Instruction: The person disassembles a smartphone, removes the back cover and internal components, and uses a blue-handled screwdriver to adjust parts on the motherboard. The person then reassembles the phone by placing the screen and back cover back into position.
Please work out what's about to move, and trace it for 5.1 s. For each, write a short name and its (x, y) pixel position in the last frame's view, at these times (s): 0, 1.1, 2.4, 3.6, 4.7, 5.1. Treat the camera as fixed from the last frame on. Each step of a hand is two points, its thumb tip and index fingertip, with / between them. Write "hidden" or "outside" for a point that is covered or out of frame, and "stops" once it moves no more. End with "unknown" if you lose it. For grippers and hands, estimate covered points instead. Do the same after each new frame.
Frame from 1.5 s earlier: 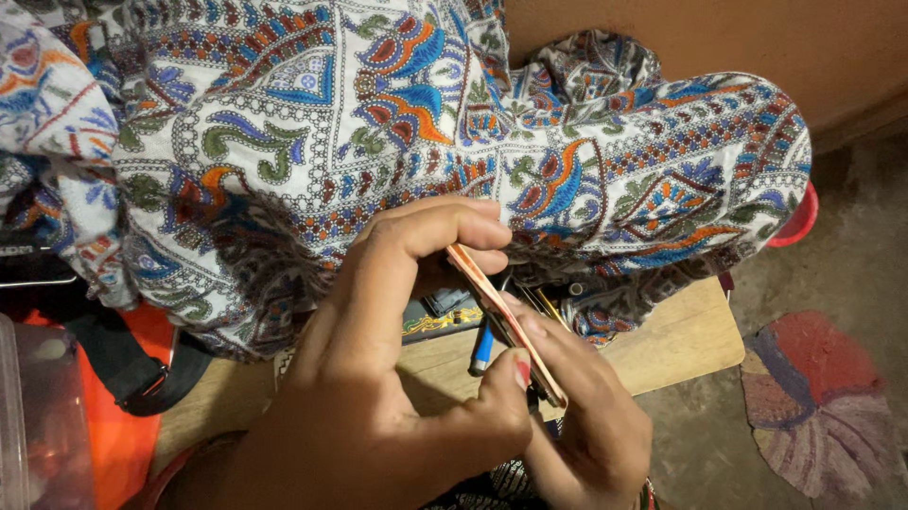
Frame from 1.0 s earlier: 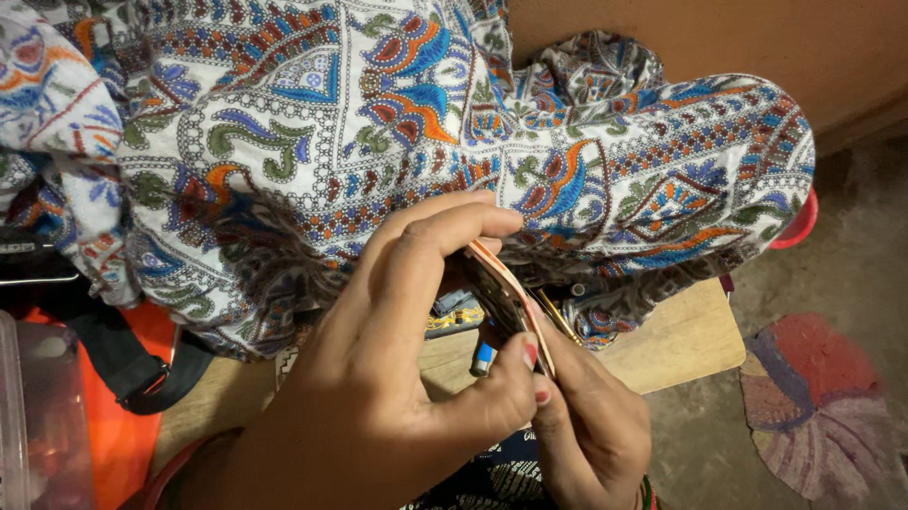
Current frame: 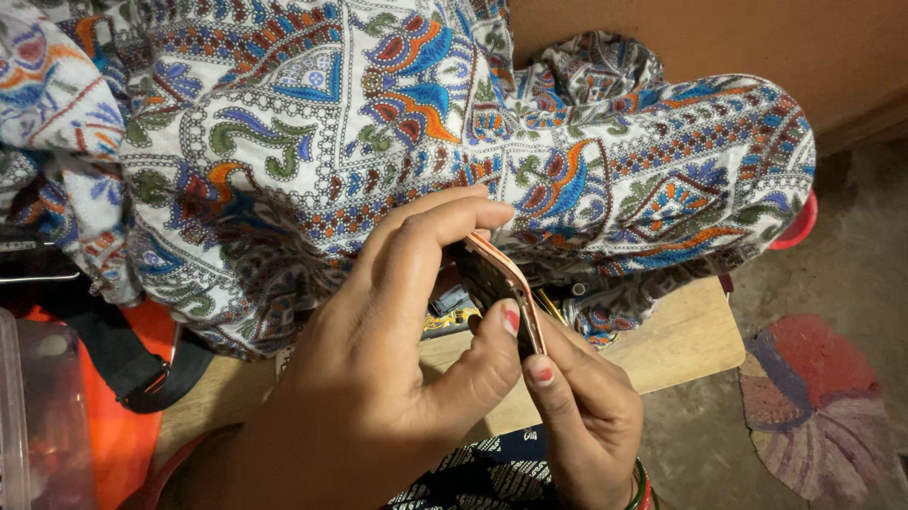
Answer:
phone LCD screen with attached motherboard: (492, 288) (462, 292) (573, 292) (565, 378) (527, 384) (528, 378)
phone front frame with clear touch glass: (516, 286) (450, 302) (570, 306) (550, 377) (498, 382) (502, 372)
left hand: (509, 322)/(487, 208) (462, 338)/(473, 232) (590, 368)/(508, 253) (559, 451)/(557, 331) (534, 317)/(513, 278) (489, 256)/(504, 263)
right hand: (536, 360)/(524, 308) (500, 372)/(494, 310) (660, 380)/(654, 301) (542, 449)/(570, 330) (530, 352)/(517, 278) (566, 502)/(559, 311)

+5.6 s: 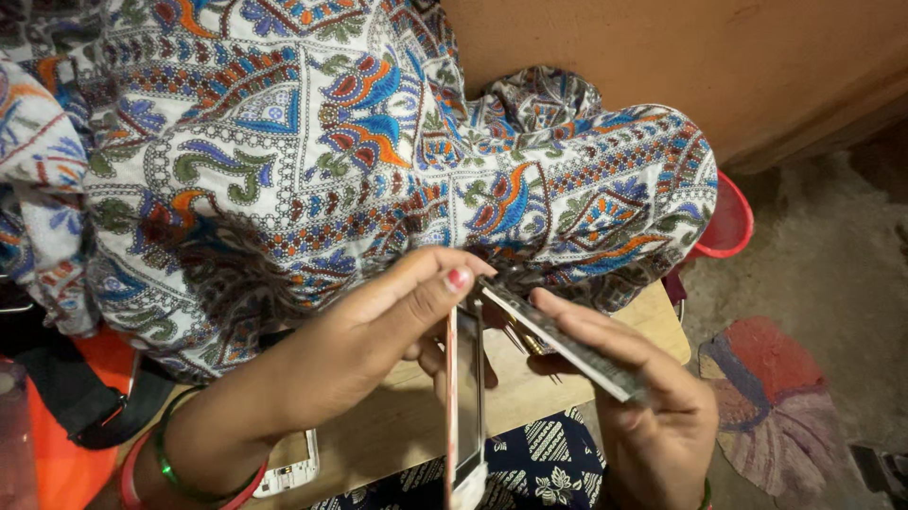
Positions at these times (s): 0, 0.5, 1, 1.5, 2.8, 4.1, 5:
phone LCD screen with attached motherboard: (560, 340) (577, 323) (540, 310) (458, 202) (461, 218) (447, 235) (479, 283)
phone front frame with clear touch glass: (465, 397) (458, 448) (442, 440) (473, 359) (523, 399) (547, 354) (501, 420)
left hand: (439, 277)/(493, 284) (500, 321)/(536, 387) (501, 334)/(509, 379) (442, 239)/(486, 250) (475, 310)/(486, 279) (474, 293)/(483, 326) (469, 309)/(491, 274)
right hand: (635, 409)/(572, 318) (624, 299)/(590, 295) (566, 277)/(539, 276) (562, 338)/(503, 286) (530, 374)/(514, 338) (556, 347)/(578, 317) (529, 390)/(523, 323)

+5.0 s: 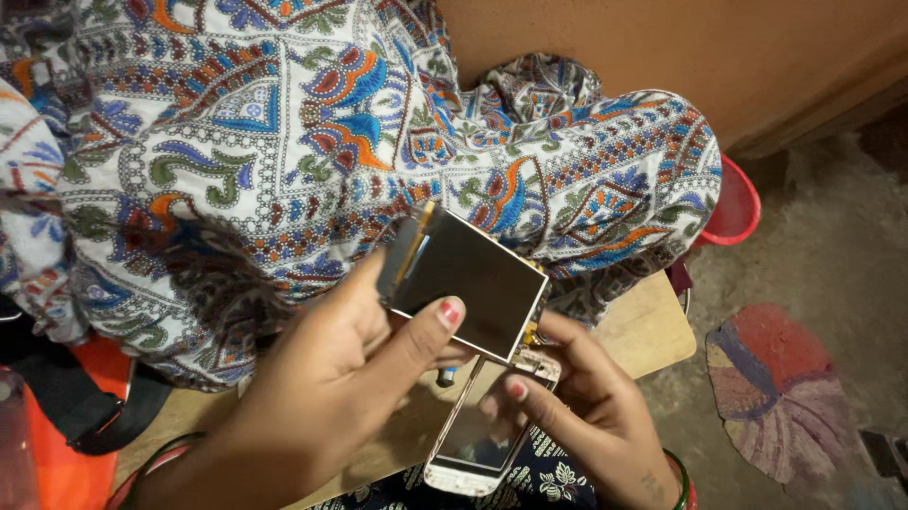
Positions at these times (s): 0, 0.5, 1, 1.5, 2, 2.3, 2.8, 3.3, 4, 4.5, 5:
phone LCD screen with attached motherboard: (465, 283) (388, 334) (387, 365) (376, 367) (385, 364) (385, 365) (383, 354) (382, 359) (382, 378) (369, 382) (358, 375)
phone front frame with clear touch glass: (492, 422) (499, 370) (461, 371) (484, 371) stops
left hand: (454, 311)/(479, 273) (356, 354)/(382, 328) (333, 372)/(377, 369) (330, 377)/(369, 368) (336, 372)/(377, 365) (333, 374)/(373, 369) (334, 375)/(372, 371) (324, 370)/(364, 360) (333, 376)/(358, 360) (341, 380)/(368, 370) (329, 395)/(352, 398)
right hand: (522, 390)/(517, 320) (516, 353)/(512, 320) (480, 345)/(473, 334) (387, 402)/(386, 336) (384, 404)/(387, 333) (388, 404)/(393, 334) (387, 391)/(395, 328) (410, 388)/(412, 318) (404, 402)/(415, 330) (363, 420)/(350, 346) (359, 413)/(350, 345)

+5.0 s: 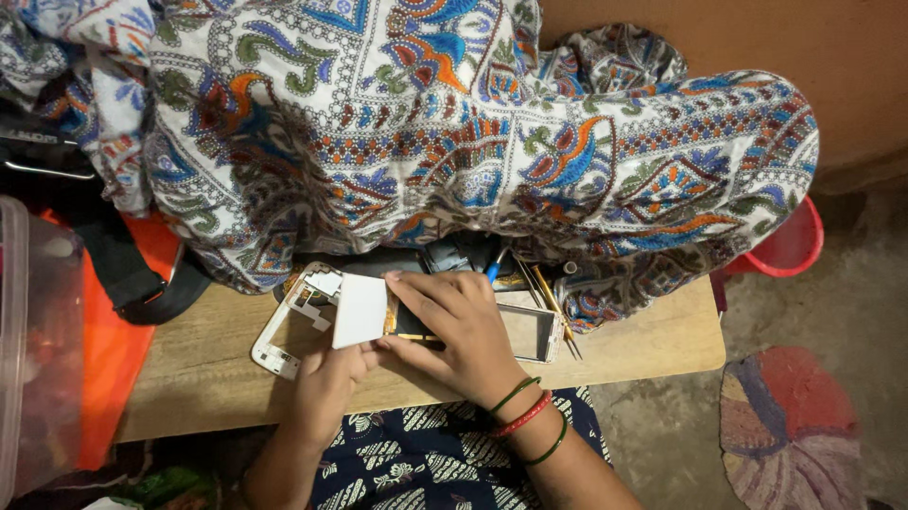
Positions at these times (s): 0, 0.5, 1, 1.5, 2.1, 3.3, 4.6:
phone front frame with clear touch glass: (522, 333) (522, 333) (522, 333) hidden hidden (521, 368) (513, 371)
blue-handled screwdriver: (494, 271) (494, 271) (494, 271) (494, 271) (494, 271) (517, 288) (628, 324)
white plastic phone back housing: (301, 320) (273, 311) (267, 304) (267, 304) (274, 305) (271, 300) (265, 304)
left hand: (351, 331)/(372, 339) (297, 308)/(338, 267) (303, 303)/(338, 265) (299, 296)/(330, 265) (349, 307)/(344, 268) (344, 295)/(334, 262) (344, 295)/(323, 263)
right hand: (387, 344)/(392, 276) (381, 354)/(404, 284) (387, 356)/(421, 291) (437, 346)/(461, 280) (461, 339)/(473, 279) (529, 302)/(534, 285) (613, 320)/(624, 305)

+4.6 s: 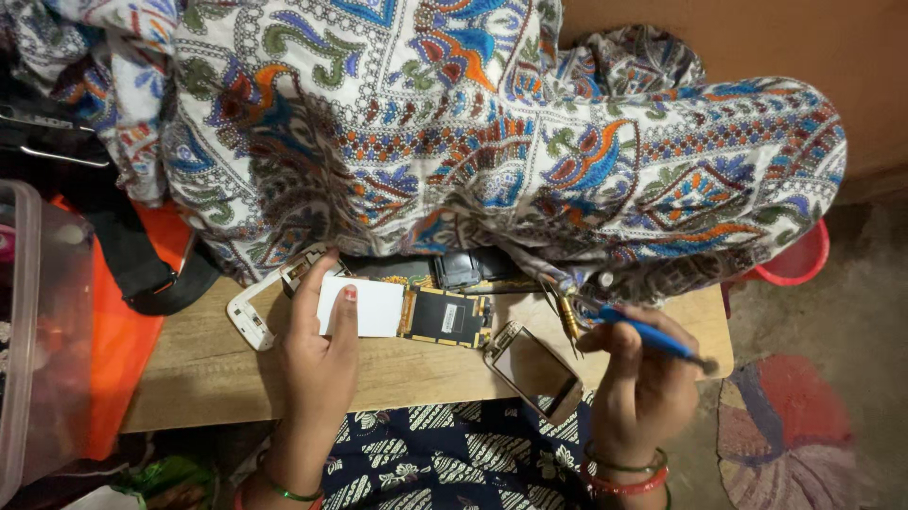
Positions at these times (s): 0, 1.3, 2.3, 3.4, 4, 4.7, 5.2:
phone LCD screen with attached motherboard: (404, 312) (370, 310) (370, 310) (428, 330) (412, 330) stops
blue-handled screwdriver: (645, 334) (535, 347) (611, 318) (516, 303) (609, 383) (520, 327) (510, 319)
left hand: (351, 293)/(331, 259) (515, 270)/(503, 254) (479, 226)/(478, 216) (445, 348)/(426, 296) (449, 363)/(423, 286) stops
right hand: (626, 328)/(638, 313) (502, 361)/(512, 338) (615, 317)/(598, 309) (485, 277)/(498, 256) (575, 342)/(578, 315) (490, 327)/(494, 316) (486, 315)/(489, 303)

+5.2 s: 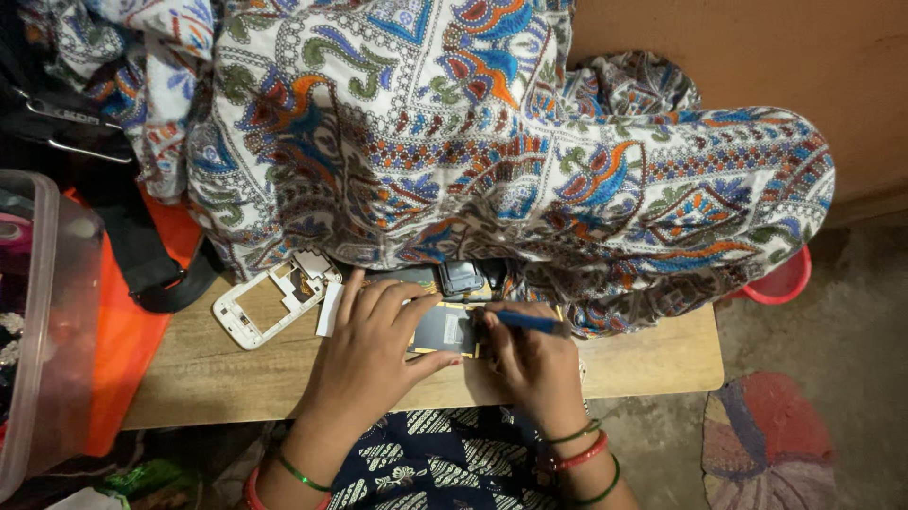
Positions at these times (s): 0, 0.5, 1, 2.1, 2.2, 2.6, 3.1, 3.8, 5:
blue-handled screwdriver: (526, 322) (514, 327) (519, 322) (554, 319) (537, 328) (534, 328) (527, 335) (551, 325) (461, 314)
left hand: (456, 360)/(433, 295) (456, 359)/(432, 295) (456, 358)/(433, 294) (458, 358)/(433, 293) (459, 357)/(434, 292) (459, 356)/(434, 293) (459, 358)/(434, 293) (434, 351)/(390, 271) (404, 352)/(401, 289)
right hand: (493, 321)/(495, 310) (486, 330)/(486, 316) (489, 329)/(495, 315) (517, 325)/(519, 314) (507, 334)/(509, 323) (512, 340)/(510, 326) (501, 349)/(498, 334) (516, 329)/(515, 304) (433, 328)/(435, 311)

